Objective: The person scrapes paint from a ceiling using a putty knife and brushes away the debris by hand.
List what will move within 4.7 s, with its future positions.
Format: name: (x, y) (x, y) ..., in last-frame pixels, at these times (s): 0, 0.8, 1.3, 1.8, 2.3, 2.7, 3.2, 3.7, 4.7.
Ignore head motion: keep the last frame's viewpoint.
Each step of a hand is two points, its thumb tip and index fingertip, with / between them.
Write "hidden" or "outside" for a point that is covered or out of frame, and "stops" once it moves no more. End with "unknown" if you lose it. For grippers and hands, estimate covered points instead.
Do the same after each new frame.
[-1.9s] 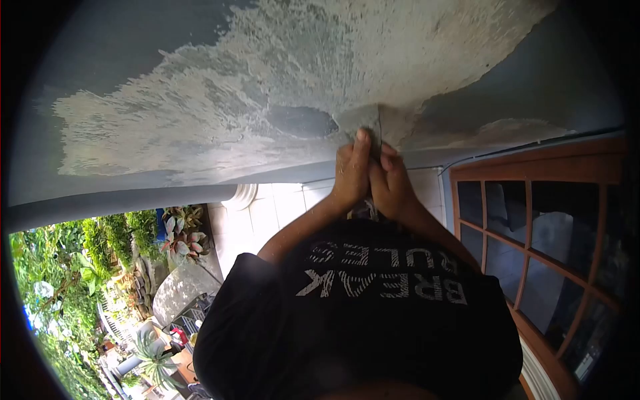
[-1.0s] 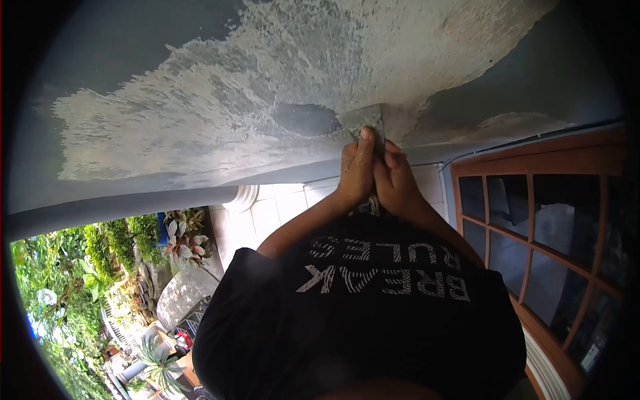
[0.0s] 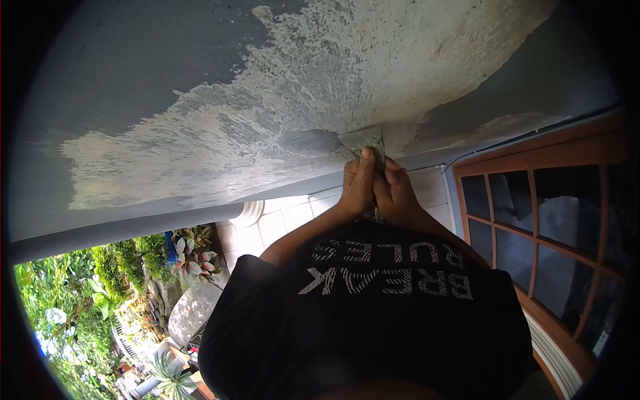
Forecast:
metal putty knife: (366, 142) (381, 146) (370, 149) (374, 152) (359, 145) (359, 142) (353, 140) (368, 143) (367, 143)
left hand: (363, 147)/(392, 165) (372, 150)/(401, 172) (365, 155)/(393, 175) (369, 156)/(397, 178) (352, 156)/(388, 178) (353, 152)/(389, 170) (347, 153)/(388, 168) (361, 151)/(394, 175) (362, 153)/(395, 173)
right hand: (371, 173)/(377, 174) (385, 182)/(384, 172) (378, 187)/(380, 185) (382, 186)/(385, 181) (371, 192)/(375, 190) (376, 182)/(377, 174) (374, 183)/(367, 162) (375, 183)/(376, 179) (378, 182)/(381, 179)

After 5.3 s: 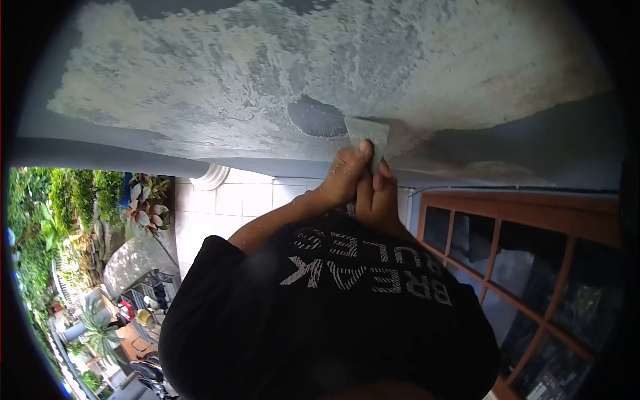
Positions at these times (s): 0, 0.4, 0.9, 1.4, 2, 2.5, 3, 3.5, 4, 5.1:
metal putty knife: (369, 135) (370, 138) (371, 138) (371, 125) (377, 124) (371, 139) (376, 146) (372, 144) (372, 144) (356, 130)
left hand: (360, 142)/(383, 172) (364, 142)/(390, 173) (365, 145)/(387, 177) (363, 140)/(386, 172) (369, 129)/(394, 166) (365, 142)/(384, 173) (370, 150)/(384, 182) (366, 149)/(384, 181) (367, 147)/(385, 177) (351, 135)/(376, 168)
right hand: (360, 174)/(367, 178) (365, 178)/(370, 182) (366, 181)/(368, 180) (365, 174)/(369, 178) (367, 166)/(366, 163) (364, 174)/(365, 171) (366, 180)/(369, 185) (366, 179)/(372, 185) (365, 174)/(368, 176) (352, 169)/(358, 174)

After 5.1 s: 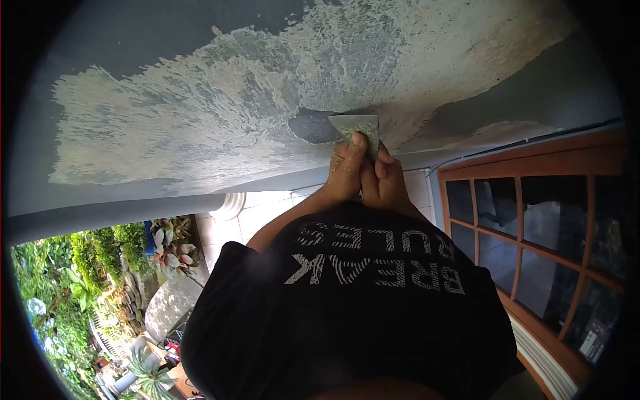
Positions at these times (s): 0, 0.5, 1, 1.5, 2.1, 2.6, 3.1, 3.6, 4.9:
metal putty knife: (359, 128) (372, 132) (379, 131) (349, 131) (369, 133) (376, 134) (355, 122) (371, 131) (369, 130)
left hand: (355, 134)/(388, 159) (369, 139)/(392, 167) (375, 138)/(399, 165) (347, 137)/(383, 160) (367, 139)/(389, 165) (371, 139)/(393, 166) (356, 130)/(386, 155) (368, 136)/(391, 163) (366, 136)/(391, 161)
right hand: (365, 167)/(372, 169) (375, 172)/(380, 173) (378, 173)/(381, 165) (368, 169)/(377, 171) (372, 172)/(380, 178) (375, 173)/(385, 179) (365, 165)/(373, 167) (372, 170)/(381, 175) (372, 169)/(382, 176)

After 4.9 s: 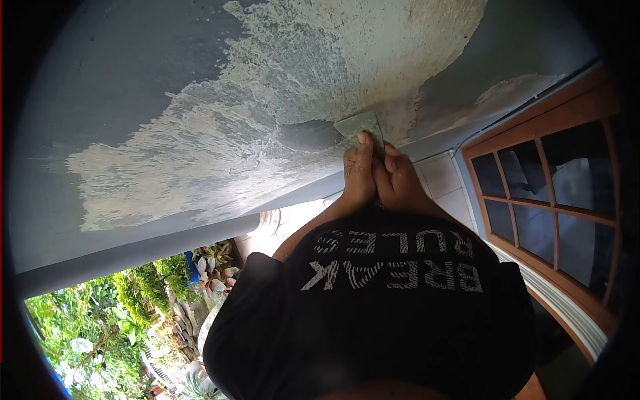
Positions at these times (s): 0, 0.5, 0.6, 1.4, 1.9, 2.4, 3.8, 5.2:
metal putty knife: (362, 127) (361, 129) (360, 127) (361, 125) (351, 118) (362, 127) (357, 127) (354, 126)
left hand: (359, 134)/(392, 153) (357, 135)/(392, 153) (357, 133)/(392, 151) (357, 128)/(393, 149) (346, 127)/(389, 146) (356, 135)/(394, 156) (352, 133)/(389, 150) (347, 134)/(386, 156)
right hand: (375, 165)/(386, 169) (375, 167)/(376, 162) (376, 164)/(375, 159) (372, 160)/(378, 161) (370, 162)/(384, 167) (377, 165)/(390, 168) (376, 162)/(382, 164) (375, 168)/(382, 170)

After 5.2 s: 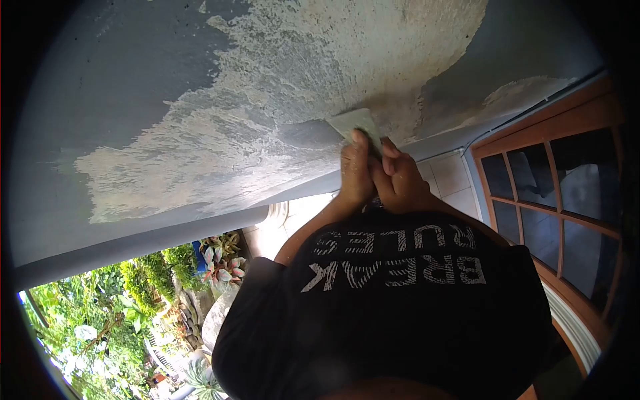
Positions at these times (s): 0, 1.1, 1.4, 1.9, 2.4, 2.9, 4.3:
metal putty knife: (356, 125) (367, 127) (368, 122) stops
left hand: (349, 133)/(388, 155) (360, 132)/(399, 156) (359, 129)/(399, 153) (363, 129)/(406, 151) (360, 128)/(405, 150) (363, 127)/(407, 150) (360, 127)/(401, 148)
right hand: (376, 166)/(384, 169) (383, 167)/(388, 167) (386, 162)/(385, 162) (388, 161)/(387, 159) (389, 163)/(392, 163) (388, 159)/(390, 158) (387, 158)/(394, 159)

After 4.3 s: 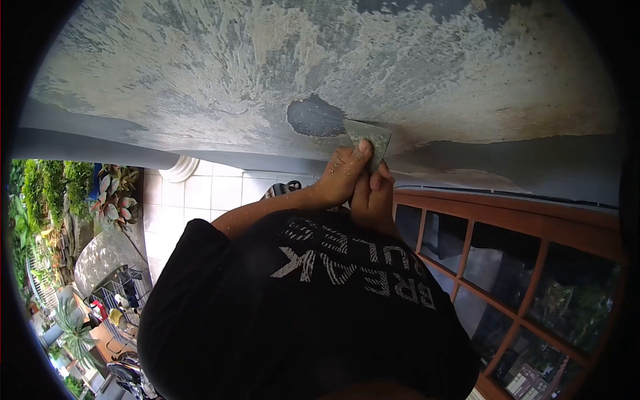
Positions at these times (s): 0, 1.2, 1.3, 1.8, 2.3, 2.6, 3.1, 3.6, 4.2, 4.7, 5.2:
metal putty knife: (369, 137) (368, 136) (369, 137) (367, 135) (345, 126) (367, 140) (369, 137) (365, 137) (357, 131) (338, 118) (364, 134)
left hand: (362, 139)/(382, 176) (362, 140)/(384, 177) (362, 139)/(384, 179) (360, 139)/(385, 173) (335, 134)/(370, 163) (360, 144)/(381, 181) (364, 141)/(385, 178) (360, 142)/(383, 178) (350, 134)/(383, 169) (331, 125)/(372, 156) (360, 139)/(388, 173)
right hand: (359, 176)/(364, 180) (364, 179)/(364, 181) (365, 178)/(365, 180) (365, 178)/(370, 179) (356, 169)/(356, 164) (359, 183)/(362, 183) (365, 181)/(368, 184) (361, 181)/(365, 183) (362, 176)/(367, 175) (350, 163)/(355, 162) (364, 177)/(364, 178)

